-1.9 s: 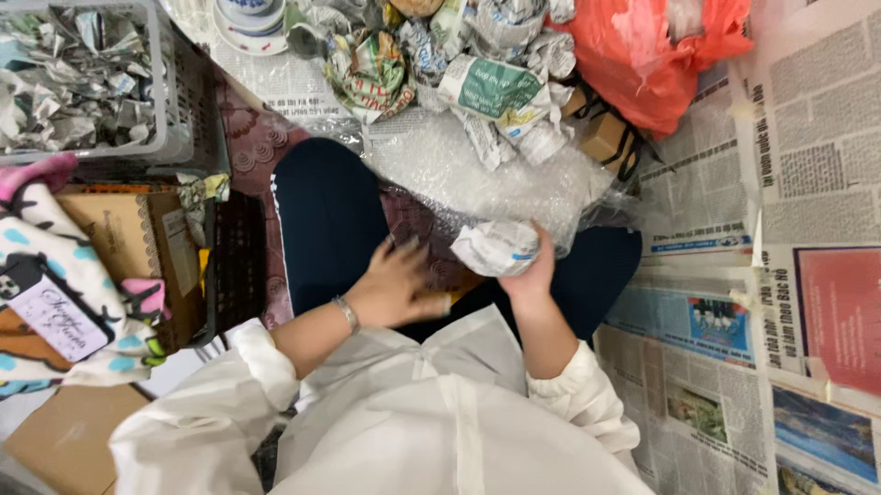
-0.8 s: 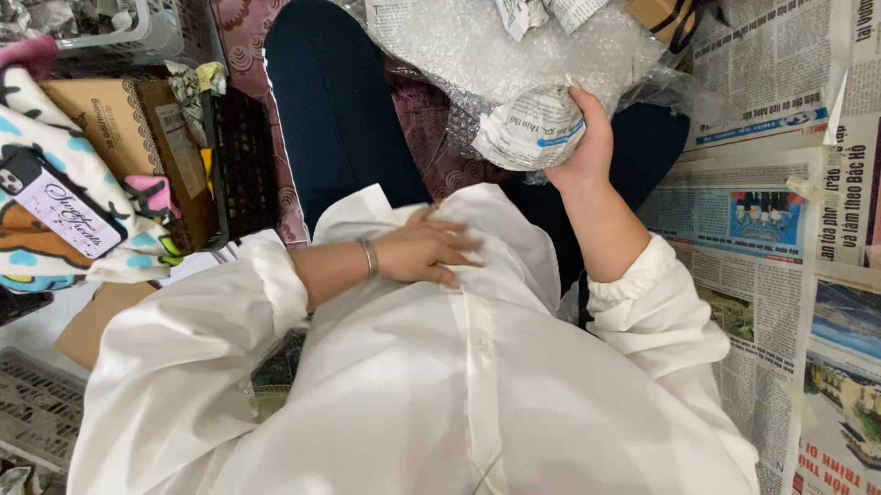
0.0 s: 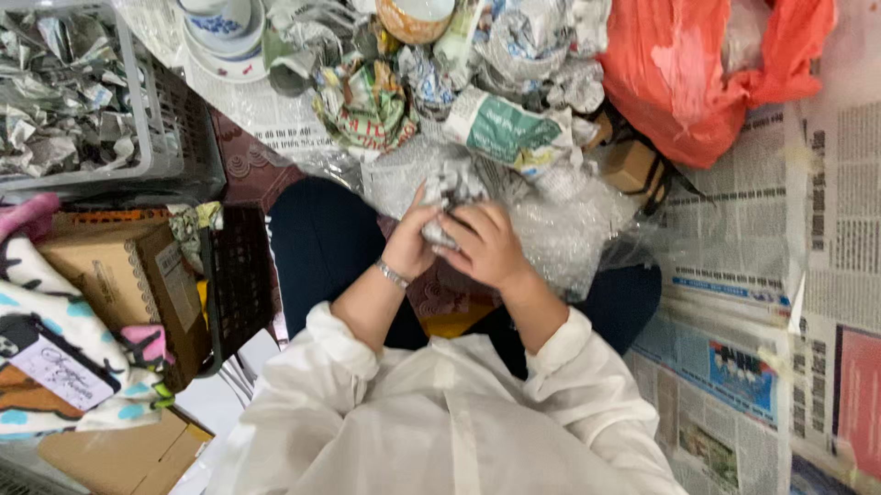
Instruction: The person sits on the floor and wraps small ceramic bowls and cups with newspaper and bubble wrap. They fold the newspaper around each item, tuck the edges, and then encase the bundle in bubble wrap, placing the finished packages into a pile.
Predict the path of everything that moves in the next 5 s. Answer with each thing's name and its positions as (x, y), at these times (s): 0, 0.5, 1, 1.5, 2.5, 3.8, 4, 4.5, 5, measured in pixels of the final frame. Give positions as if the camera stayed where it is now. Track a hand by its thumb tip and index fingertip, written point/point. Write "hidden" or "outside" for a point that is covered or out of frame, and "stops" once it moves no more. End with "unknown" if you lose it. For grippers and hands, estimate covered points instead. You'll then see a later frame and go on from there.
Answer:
newspaper-wrapped bowl: (452, 203) (469, 199) (457, 195) (455, 217) (485, 208) (488, 203) (484, 194) (475, 192) (473, 195)
left hand: (437, 208)/(446, 175) (452, 197)/(453, 170) (459, 187)/(463, 156) (465, 205)/(470, 201) (502, 224)/(486, 176) (502, 220)/(477, 158) (500, 212)/(469, 144) (463, 177)/(450, 129) (463, 177)/(455, 143)
right hand: (436, 249)/(441, 218) (458, 230)/(471, 161) (466, 218)/(468, 161) (459, 225)/(440, 189) (504, 181)/(481, 175) (508, 176)/(482, 175) (515, 176)/(489, 169) (499, 185)/(482, 166) (497, 185)/(482, 170)

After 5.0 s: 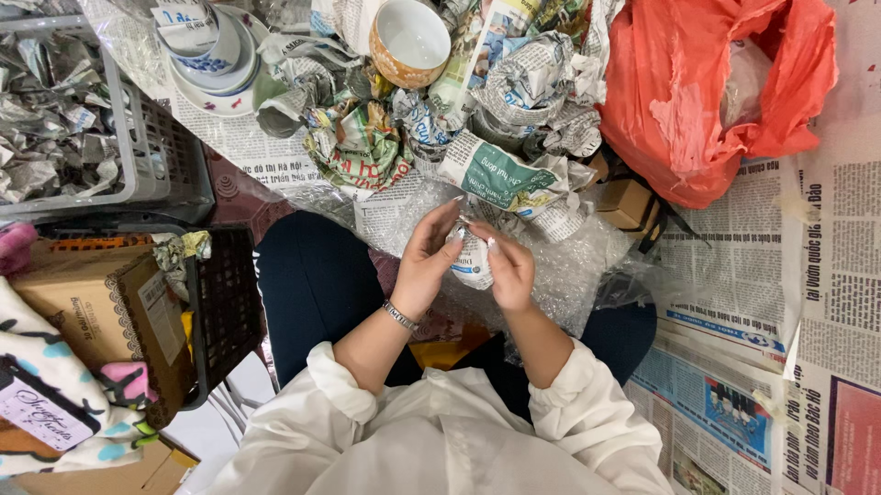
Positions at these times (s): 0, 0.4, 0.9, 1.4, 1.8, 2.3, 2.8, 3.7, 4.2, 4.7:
newspaper-wrapped bowl: (469, 257) (469, 257) (463, 261) (464, 266) (462, 257) (442, 250) (395, 204) (279, 9) outside (281, 16)
left hand: (459, 242)/(451, 204) (456, 239)/(462, 213) (438, 227)/(467, 223) (441, 230)/(461, 230) (449, 230)/(469, 239) (426, 215)/(451, 217) (364, 197)/(399, 189) (276, 182)/(331, 153) (278, 169)/(328, 147) (246, 188)/(271, 168)
right hand: (493, 247)/(478, 230) (487, 250)/(475, 231) (476, 259)/(465, 241) (477, 261)/(464, 242) (465, 273)/(462, 251) (434, 270)/(427, 245) (355, 210)/(342, 180) (234, 19)/outside (253, 37)/outside (244, 51)/outside

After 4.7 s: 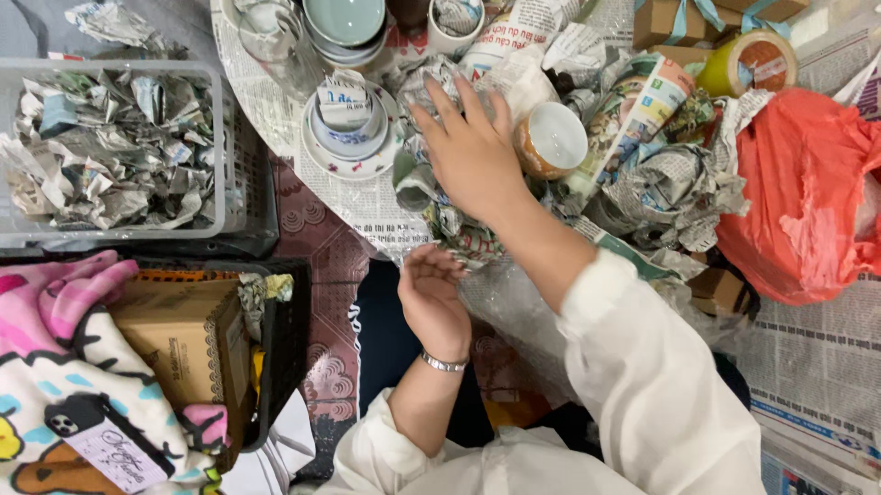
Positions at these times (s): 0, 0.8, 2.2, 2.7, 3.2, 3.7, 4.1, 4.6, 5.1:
newspaper sheet with blue headline: (343, 100) (331, 103) (583, 353) (573, 367) (571, 345) (603, 321) (575, 329) (562, 313) (567, 315)
left hand: (405, 268)/(430, 251) (347, 145)/(327, 131) (578, 383)/(584, 375) (587, 410)/(587, 356) (574, 366)/(578, 331) (567, 358)/(569, 316) (551, 342)/(566, 332) (551, 340)/(530, 283) (548, 328)/(545, 324)
right hand: (432, 149)/(415, 105) (624, 381)/(619, 366) (593, 364)/(593, 343) (604, 369)/(599, 351) (585, 390)/(611, 344) (639, 345)/(634, 333) (619, 348)/(612, 345) (590, 366)/(587, 357) (600, 359)/(596, 351)

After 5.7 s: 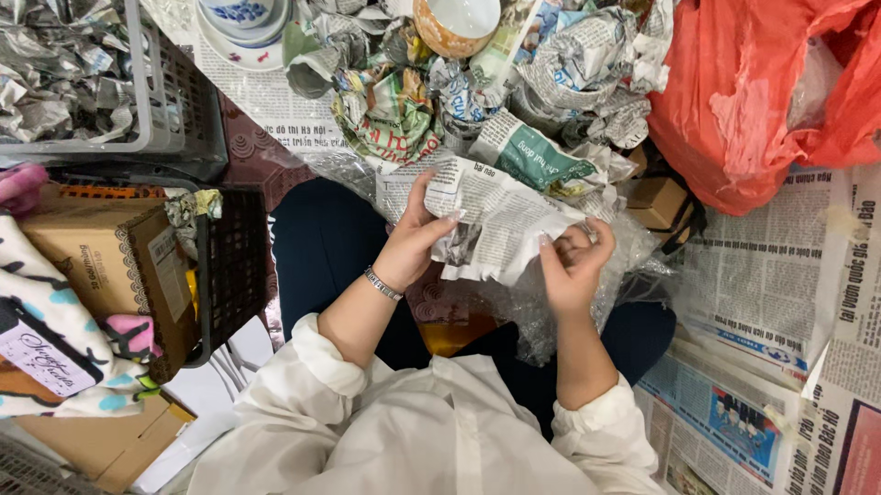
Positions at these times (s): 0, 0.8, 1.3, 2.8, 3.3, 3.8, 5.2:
newspaper sheet with blue headline: (498, 220) (535, 220) (490, 244) (472, 246) (467, 232) (471, 233) (538, 203)
left hand: (450, 220)/(441, 173) (412, 230)/(455, 196) (489, 266)/(493, 244) (471, 244)/(438, 178) (472, 223)/(436, 153) (471, 237)/(436, 160) (446, 213)/(437, 171)
right hand: (544, 245)/(589, 221) (563, 254)/(573, 234) (533, 248)/(534, 255) (483, 237)/(500, 206) (482, 222)/(493, 192) (496, 221)/(500, 204) (595, 225)/(595, 208)

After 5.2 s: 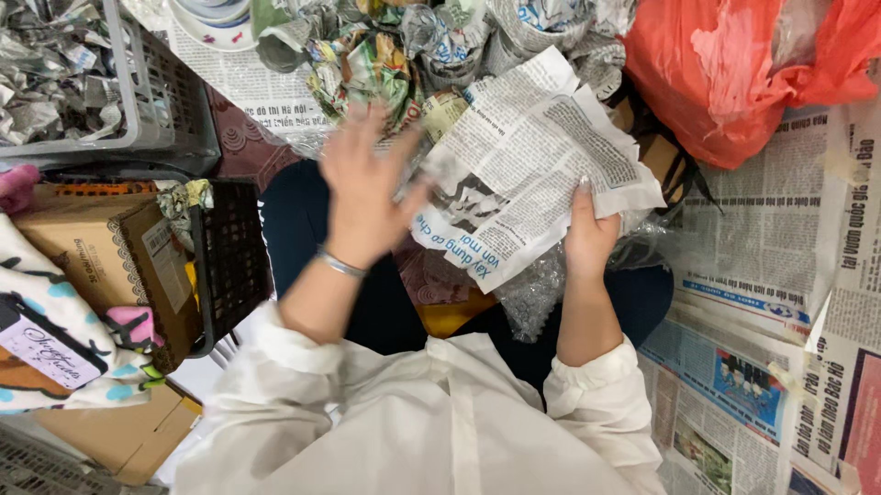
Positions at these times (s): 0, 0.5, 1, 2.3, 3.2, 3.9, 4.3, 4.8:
newspaper sheet with blue headline: (526, 168) (517, 173) (521, 172) (474, 248) (490, 259) (486, 250) (482, 272) (480, 257)
blue and white ceramic cup: hidden outside (230, 45) (501, 225) (499, 245) (496, 250) (499, 252) (493, 238)
left hand: (427, 179)/(413, 134) (239, 33)/outside (262, 90)/(227, 82) (490, 261)/(494, 231) (491, 282)/(495, 228) (482, 287)/(491, 251) (477, 272)/(482, 235) (470, 267)/(460, 193)
right hand: (584, 185)/(584, 168) (579, 188)/(574, 177) (581, 189)/(578, 175) (498, 261)/(507, 232) (544, 270)/(523, 237) (518, 256)/(519, 248) (498, 285)/(527, 231) (521, 260)/(520, 231)

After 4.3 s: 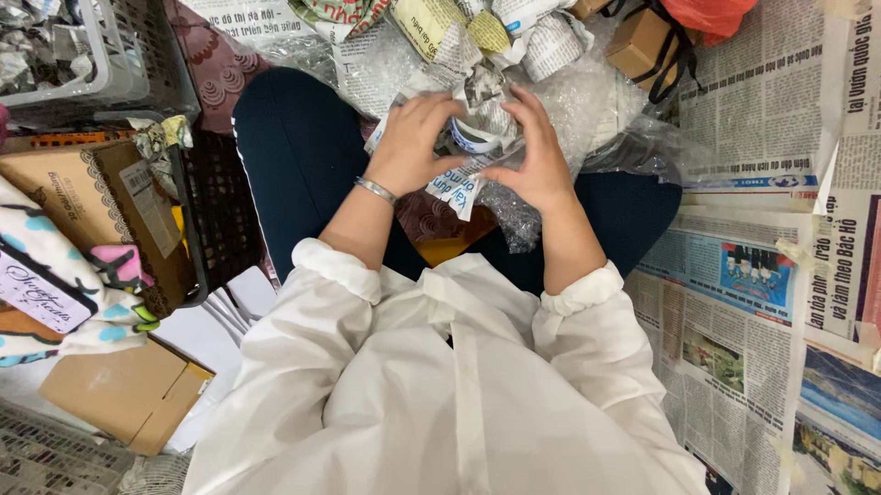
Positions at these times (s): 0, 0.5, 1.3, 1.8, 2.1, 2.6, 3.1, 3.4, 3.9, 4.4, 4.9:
newspaper sheet with blue headline: (461, 158) (458, 142) (464, 162) (459, 146) (456, 141) (464, 125) (465, 114) (459, 105) (451, 128) (458, 115) (471, 101)
blue and white ceramic cup: (476, 131) (468, 116) (457, 132) (456, 133) (465, 129) hidden hidden hidden hidden hidden hidden
left hand: (457, 163)/(458, 114) (450, 158)/(429, 60) (451, 152)/(446, 123) (450, 151)/(448, 123) (446, 154)/(467, 112) (474, 141)/(460, 122) (453, 117)/(449, 116) (455, 124)/(430, 68) (433, 197)/(415, 123) (427, 148)/(426, 144) (461, 132)/(463, 126)
right hand: (479, 174)/(503, 103) (501, 146)/(496, 109) (548, 126)/(545, 90) (493, 152)/(476, 128) (484, 143)/(489, 135) (491, 128)/(498, 116) (486, 161)/(488, 125) (460, 157)/(470, 116) (482, 140)/(483, 129) (473, 145)/(477, 130) (457, 159)/(478, 130)

